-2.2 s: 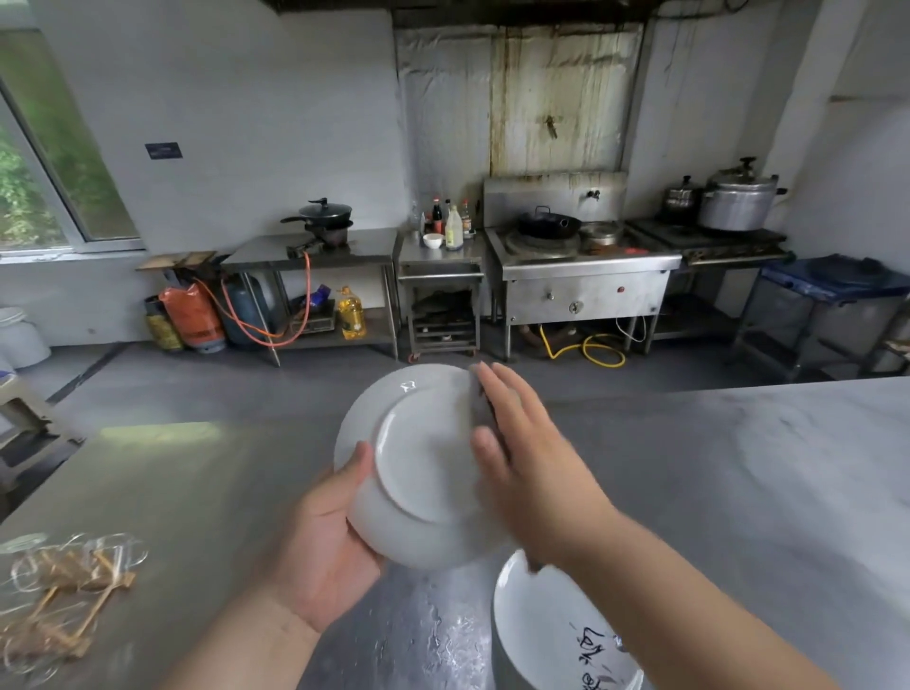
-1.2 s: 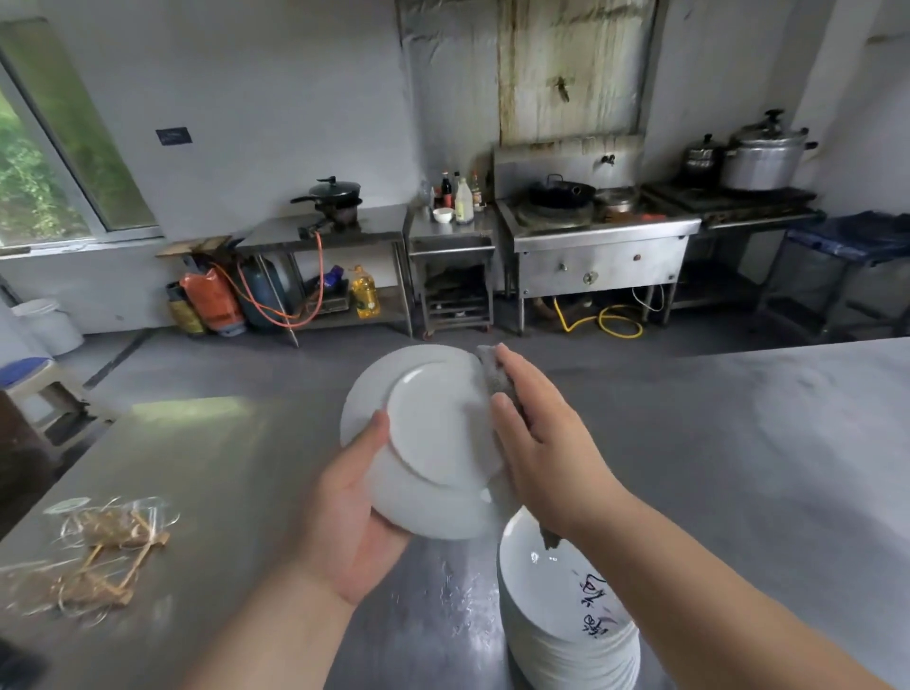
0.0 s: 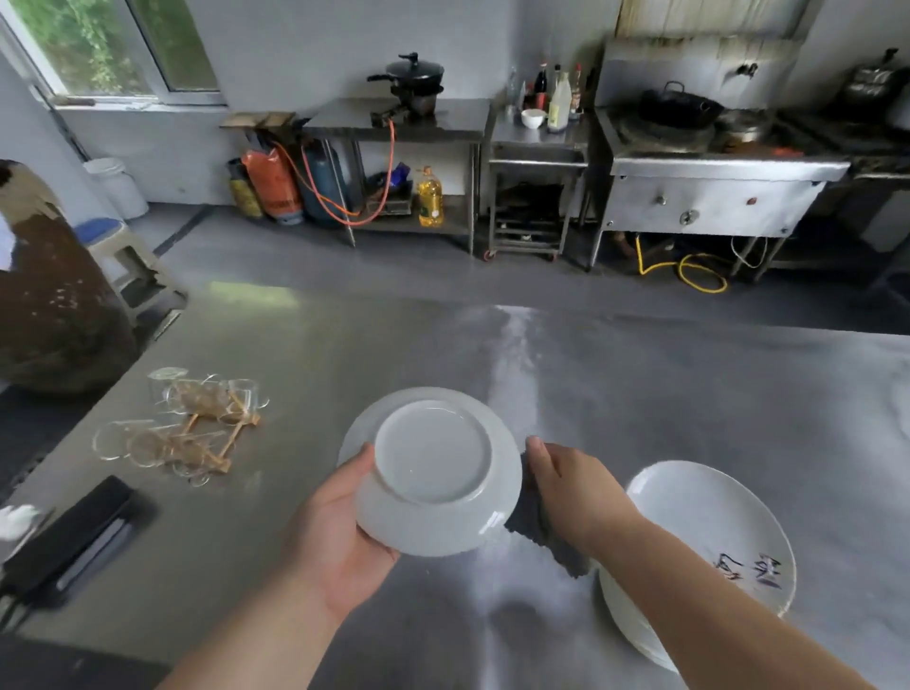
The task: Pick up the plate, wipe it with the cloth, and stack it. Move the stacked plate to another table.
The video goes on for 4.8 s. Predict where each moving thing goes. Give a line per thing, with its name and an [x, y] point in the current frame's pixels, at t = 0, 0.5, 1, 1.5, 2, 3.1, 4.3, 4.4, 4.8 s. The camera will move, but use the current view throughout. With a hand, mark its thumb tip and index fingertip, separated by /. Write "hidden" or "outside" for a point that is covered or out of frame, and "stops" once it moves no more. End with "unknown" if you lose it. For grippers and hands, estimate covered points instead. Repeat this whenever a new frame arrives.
white plate with calligraphy: [431, 468] [385, 510] [533, 492] [716, 451] [702, 523] [697, 539] [727, 532] [735, 527] [767, 538]
gray cloth: [540, 524] [482, 564] [481, 545] stops
short stack of white plates: [704, 548] [704, 548] [704, 548] [704, 548] [704, 548] [703, 560] [729, 557] [739, 553] [776, 572]
left hand: [376, 444]/[402, 428] [340, 477]/[373, 475] [494, 448]/[489, 477] [613, 414]/[622, 460] [621, 490]/[630, 481] [646, 538]/[629, 523] [668, 536]/[664, 531] [676, 533]/[670, 529] [706, 559]/[683, 537]
right hand: [531, 437]/[518, 480] [464, 486]/[476, 525] [606, 495]/[618, 536] [837, 454]/[807, 497] [775, 524]/[774, 509] [771, 566]/[765, 592] [802, 586]/[781, 612] [811, 585]/[785, 608] [846, 601]/[814, 605]

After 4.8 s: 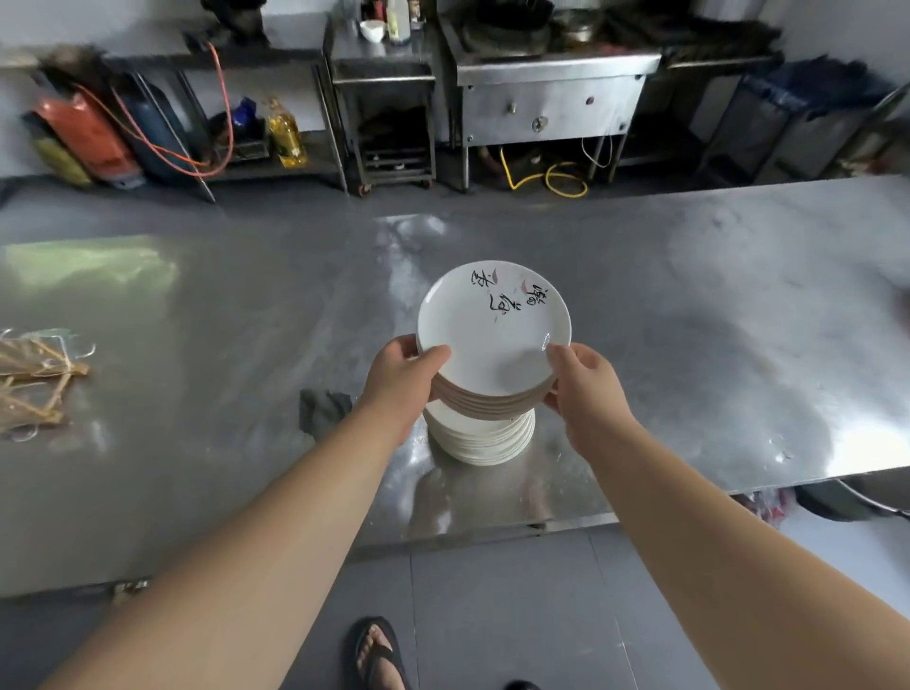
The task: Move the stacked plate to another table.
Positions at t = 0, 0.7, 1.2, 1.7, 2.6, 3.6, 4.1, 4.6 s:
white plate with calligraphy: [495, 327] [355, 595] outside outside [383, 570] [390, 521] stops
short stack of white plates: [493, 346] [371, 576] outside outside [383, 573] [390, 529] stops
left hand: [447, 351]/[445, 347] [321, 579]/[304, 512] outside/[156, 662] outside/[241, 674] [370, 564]/[357, 534] [383, 516]/[372, 491] [390, 524]/[381, 501] [373, 566]/[364, 548]
right hand: [543, 354]/[536, 370] [464, 539]/[451, 517] outside/[322, 653] outside/[374, 663] [417, 557]/[417, 555] [419, 510]/[426, 489] [415, 518]/[430, 489] [430, 564]/[431, 548]

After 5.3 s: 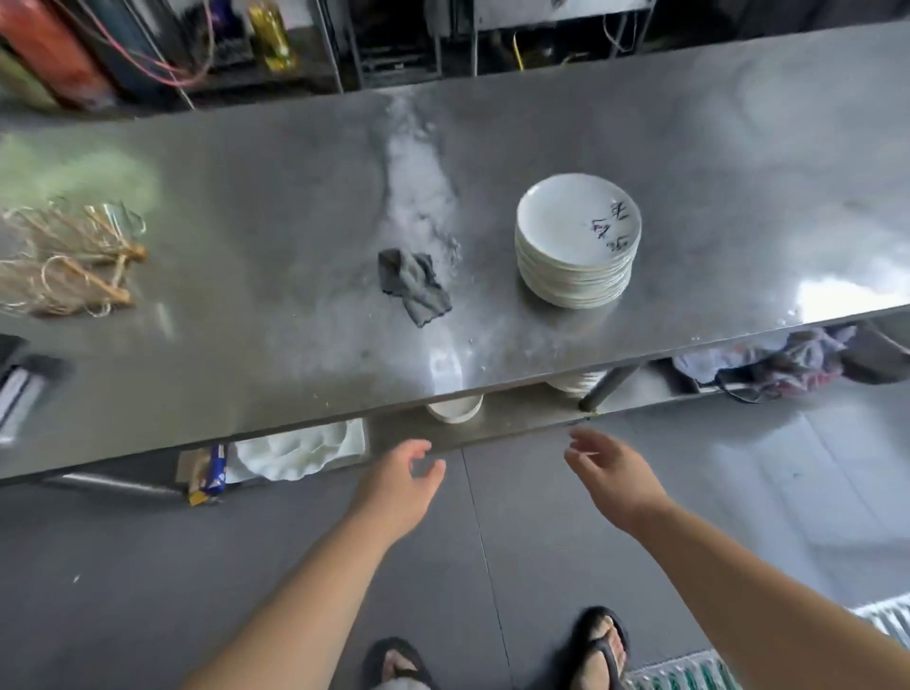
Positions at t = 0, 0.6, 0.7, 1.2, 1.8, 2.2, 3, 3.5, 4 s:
taller stack of white plates: [577, 239] [577, 239] [577, 239] [575, 241] [588, 236] [586, 239] [504, 361] [437, 510] [461, 500]
left hand: [440, 461]/[431, 444] [510, 280]/[489, 274] [525, 260]/[500, 260] [551, 228]/[521, 216] [560, 242]/[539, 218] [558, 248]/[552, 225] [459, 391]/[437, 339] [387, 552]/[366, 483] [436, 533]/[416, 491]
right hand: [568, 453]/[568, 439] [635, 308]/[639, 302] [640, 290]/[643, 287] [627, 232]/[627, 239] [636, 231]/[621, 223] [633, 244]/[616, 231] [568, 378]/[555, 338] [497, 532]/[491, 479] [508, 509]/[502, 473]

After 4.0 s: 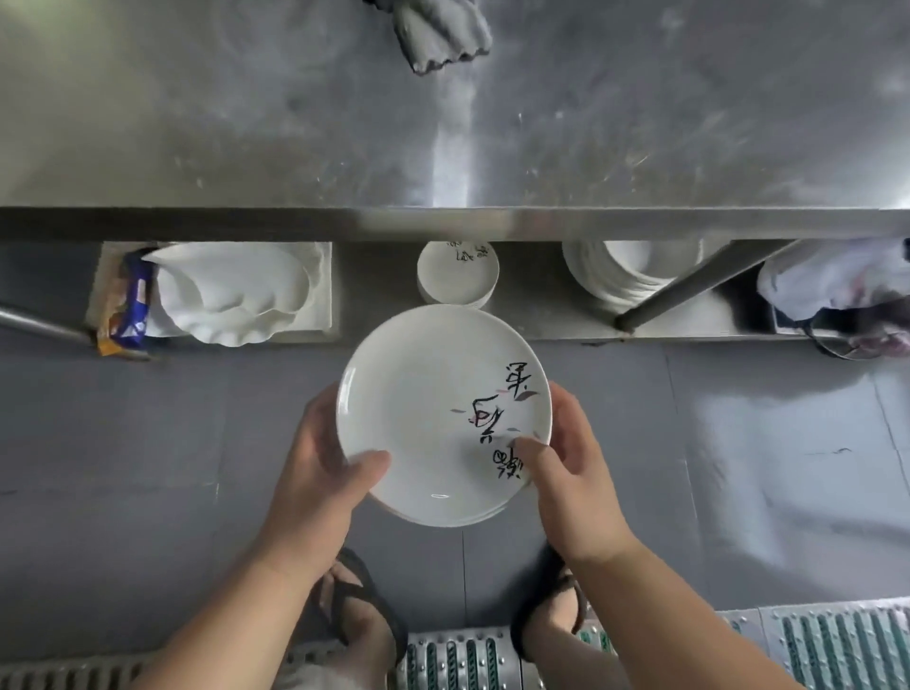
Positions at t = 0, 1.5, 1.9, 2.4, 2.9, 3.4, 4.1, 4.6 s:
taller stack of white plates: [444, 415] [455, 257] [455, 259] [456, 260] [458, 257] stops
left hand: [388, 464]/[368, 387] [429, 264]/[427, 250] [432, 258]/[431, 248] [450, 286]/[425, 242] [459, 292]/[426, 240] [454, 287]/[424, 238] [458, 299]/[429, 252] [456, 301]/[416, 244]
right hand: [520, 444]/[519, 385] [483, 263]/[484, 249] [486, 264]/[477, 253] [472, 284]/[480, 250] [462, 295]/[489, 242] [461, 299]/[484, 258] [458, 306]/[487, 258] [459, 304]/[493, 252]

